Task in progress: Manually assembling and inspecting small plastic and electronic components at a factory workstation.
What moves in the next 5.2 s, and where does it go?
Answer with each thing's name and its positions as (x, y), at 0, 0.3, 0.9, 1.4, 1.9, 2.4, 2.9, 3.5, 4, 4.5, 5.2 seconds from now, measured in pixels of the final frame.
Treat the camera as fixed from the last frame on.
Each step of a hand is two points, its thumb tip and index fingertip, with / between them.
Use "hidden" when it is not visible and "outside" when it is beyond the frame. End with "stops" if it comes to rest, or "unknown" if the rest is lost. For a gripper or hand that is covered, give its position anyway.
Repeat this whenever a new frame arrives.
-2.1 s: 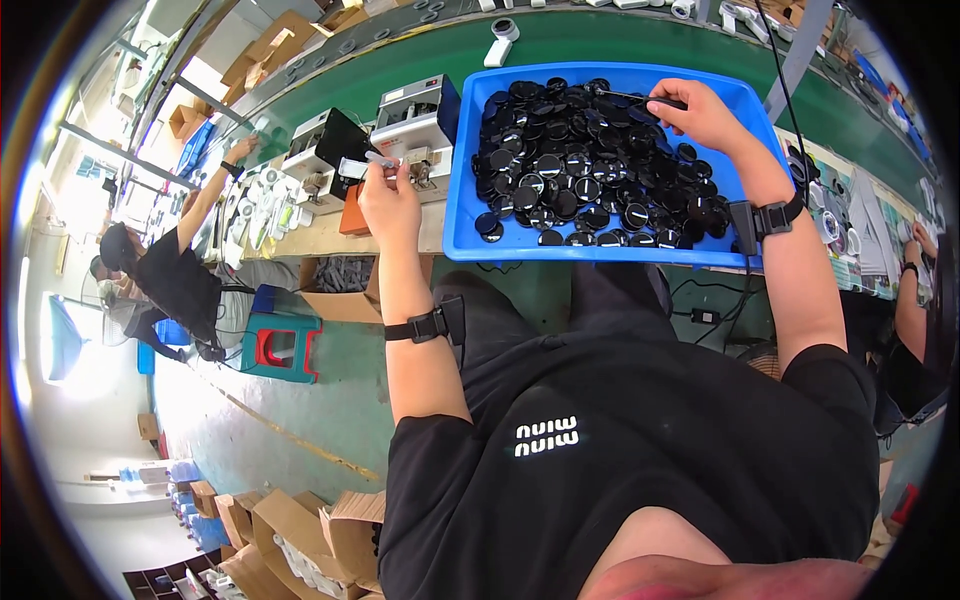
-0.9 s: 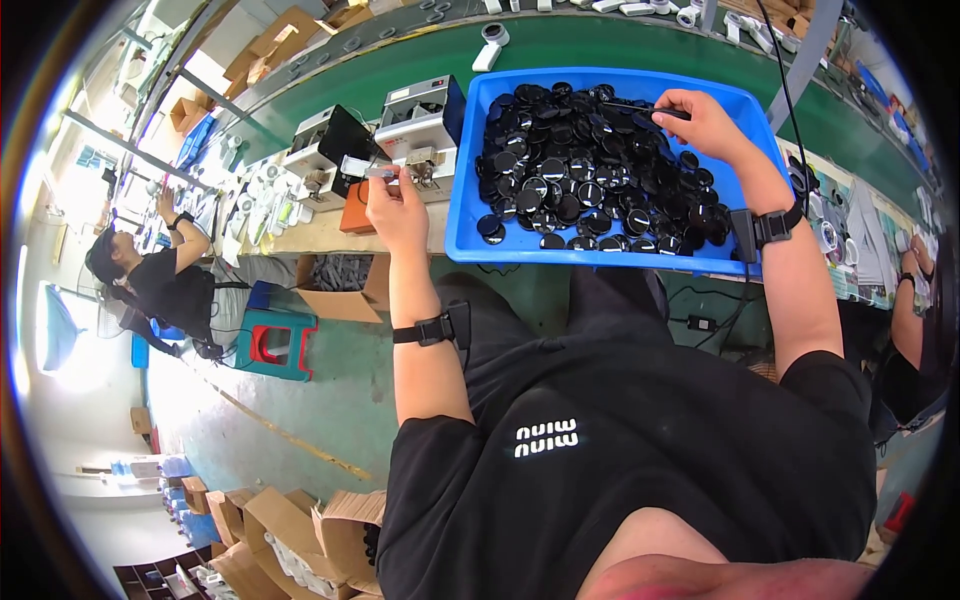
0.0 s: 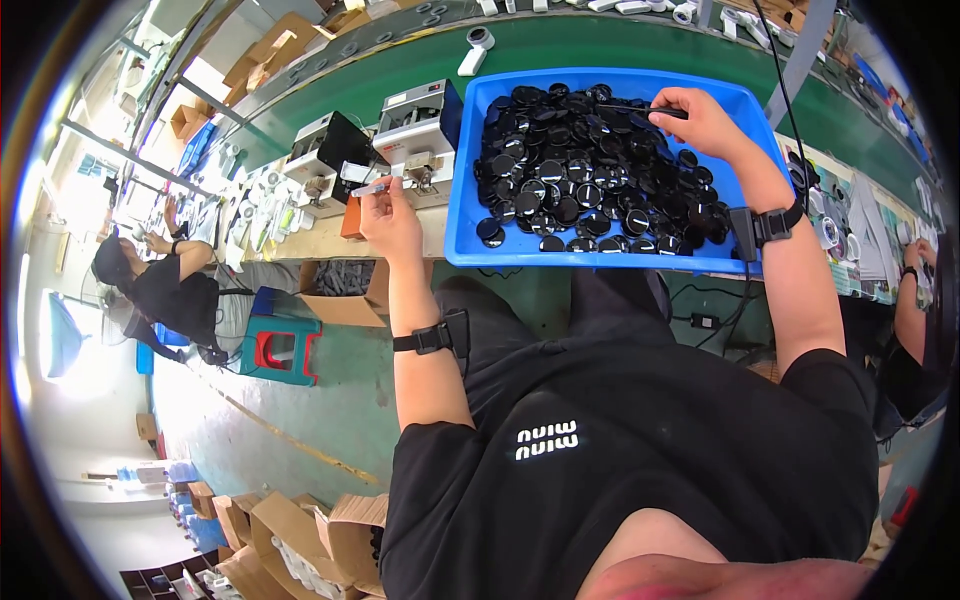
clear plastic dropper: (370, 189) (376, 179) (374, 176) (379, 176) (380, 169) (376, 182) (397, 180) (386, 180) (395, 184) (373, 179) (615, 63)
left hand: (397, 180)/(394, 180) (399, 176)/(397, 180) (394, 178)/(391, 181) (401, 174)/(397, 178) (404, 173)/(400, 174) (397, 176)/(397, 178) (411, 177)/(409, 180) (403, 175)/(399, 177) (409, 176)/(404, 187) (389, 178)/(392, 182) (623, 83)/(598, 59)

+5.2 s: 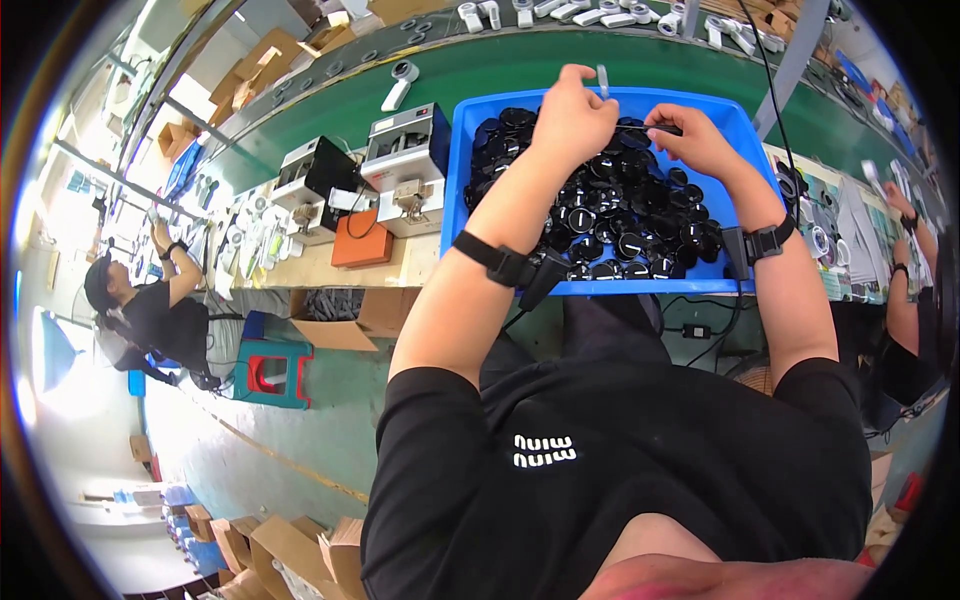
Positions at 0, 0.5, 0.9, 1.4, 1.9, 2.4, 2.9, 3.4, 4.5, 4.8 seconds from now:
small black screwdriver: (662, 127) (662, 114) (700, 101) (684, 110) (692, 114) (686, 111) (684, 114) (684, 118) (681, 117) (684, 93)
clear plastic dropper: (603, 82) (629, 123) (658, 122) (656, 113) (653, 125) (652, 127) (650, 129) (653, 130) (644, 130) (649, 116)
left hand: (612, 103)/(586, 78) (619, 124)/(618, 119) (637, 120)/(636, 120) (638, 114)/(637, 116) (647, 144)/(641, 133) (646, 149)/(641, 137) (642, 144)/(640, 138) (641, 144)/(639, 141) (643, 148)/(634, 146) (630, 160)/(630, 141)
right hand: (650, 135)/(650, 132) (647, 123)/(648, 122) (694, 98)/(687, 102) (672, 102)/(668, 116) (670, 113)/(660, 108) (660, 113)/(661, 119) (660, 116)/(665, 123) (657, 119)/(668, 130) (652, 121)/(662, 127) (669, 89)/(661, 99)

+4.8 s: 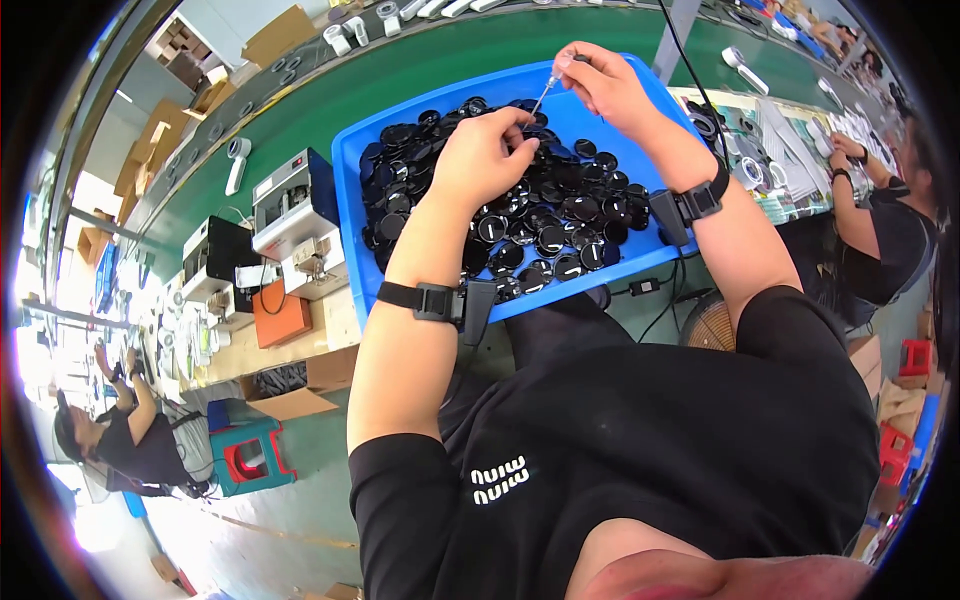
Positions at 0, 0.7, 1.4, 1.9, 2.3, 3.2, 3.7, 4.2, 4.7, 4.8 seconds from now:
small black screwdriver: (579, 60) (579, 89) (573, 94) (572, 90) (588, 103) (570, 119) (582, 118) stops
clear plastic dropper: (545, 94) (543, 112) (527, 117) (529, 113) (428, 158) (401, 181) (409, 187) (404, 192) (365, 217) (379, 207)
left hand: (534, 147)/(530, 127) (552, 138)/(537, 114) (536, 134)/(527, 126) (550, 126)/(534, 118) (459, 142)/(450, 132) (414, 166)/(410, 158) (416, 172)/(416, 159) (416, 171)/(418, 160) (390, 179)/(397, 179) (395, 175)/(403, 174)
right hand: (561, 59)/(554, 72) (552, 101)/(559, 101) (546, 110)/(548, 110) (549, 101)/(559, 107) (573, 113)/(584, 112) (566, 133)/(578, 124) (574, 129)/(585, 119) (577, 133)/(589, 122) (555, 148)/(568, 141) (575, 145)/(575, 141)

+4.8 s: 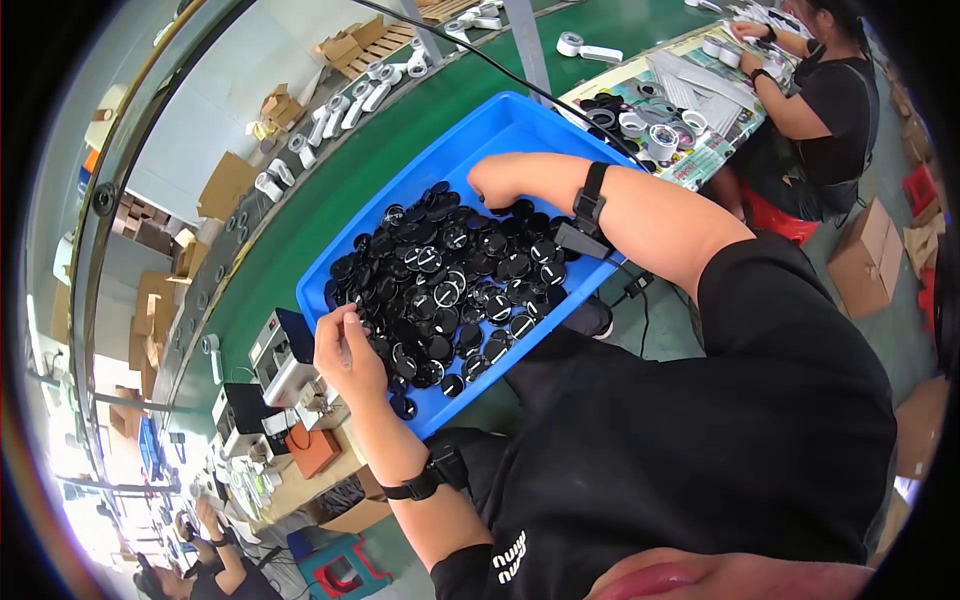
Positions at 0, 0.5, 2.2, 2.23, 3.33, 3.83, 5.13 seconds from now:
clear plastic dropper: (345, 348) (293, 436) (314, 462) (315, 462) (308, 457) stops
left hand: (345, 318)/(352, 313) (284, 430)/(275, 408) (312, 434)/(314, 425) stops
right hand: (490, 205)/(489, 200) (495, 184)/(486, 178) stops

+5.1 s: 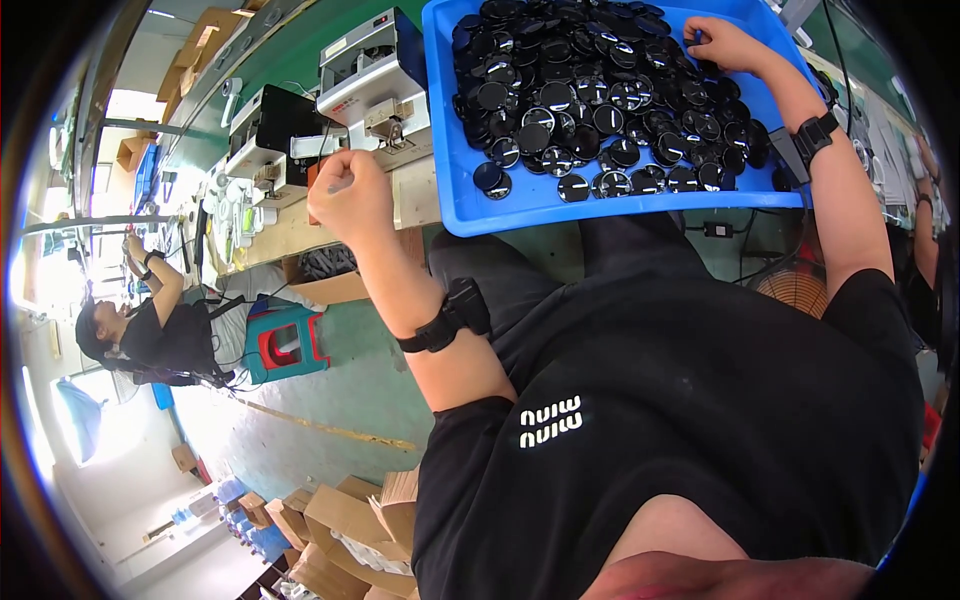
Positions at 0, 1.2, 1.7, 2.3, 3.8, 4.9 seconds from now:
small black screwdriver: (693, 40) (747, 1) (721, 26) (754, 47) stops
clear plastic dropper: (341, 180) (639, 4) (692, 33) (711, 25) hidden (707, 22)
white handheld fan: (798, 33) (798, 33) (798, 33) outside (678, 5) (699, 22)
left hand: (356, 156)/(362, 148) (671, 2)/outside (667, 36)/(657, 34) (701, 48)/(690, 47) outside (636, 29)/outside
right hand: (691, 51)/(693, 42) (676, 16)/(669, 21) (710, 42)/(708, 35) outside (659, 31)/(637, 22) (660, 59)/(647, 41)

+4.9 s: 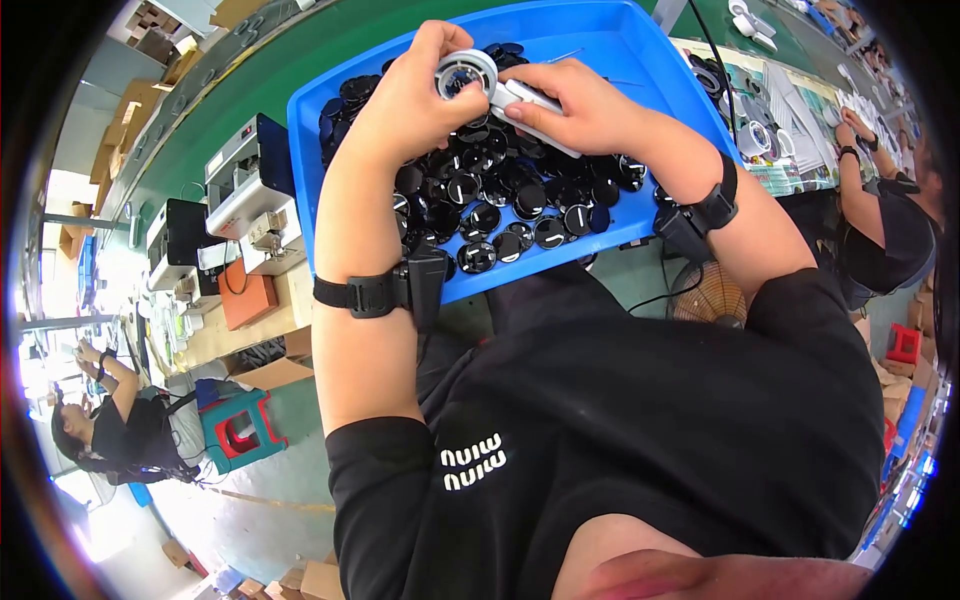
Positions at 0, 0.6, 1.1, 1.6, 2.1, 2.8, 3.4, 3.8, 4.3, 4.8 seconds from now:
white handheld fan: (492, 90) (453, 32) (471, 26) (503, 5) (512, 2) (524, 8) (525, 40) (537, 34) (564, 16) (459, 41)
black round cap: hidden hidden (552, 117) (543, 39) (547, 92) (550, 92) (566, 128) (559, 117) (544, 76) (445, 35)
left hand: (477, 88)/(471, 44) (470, 35)/(411, 3) (496, 38)/outside (518, 66)/outside (553, 128)/outside (543, 93)/(537, 19) (551, 135)/(509, 30) (545, 118)/(534, 41) (524, 90)/(520, 19) (481, 50)/(434, 5)
right hand: (508, 113)/(497, 94) (560, 96)/(568, 92) (558, 132)/(563, 122) (555, 53)/(547, 20) (563, 93)/(558, 81) (563, 98)/(566, 74) (558, 133)/(577, 98) (559, 123)/(583, 94) (553, 93)/(532, 3) (510, 124)/(497, 111)

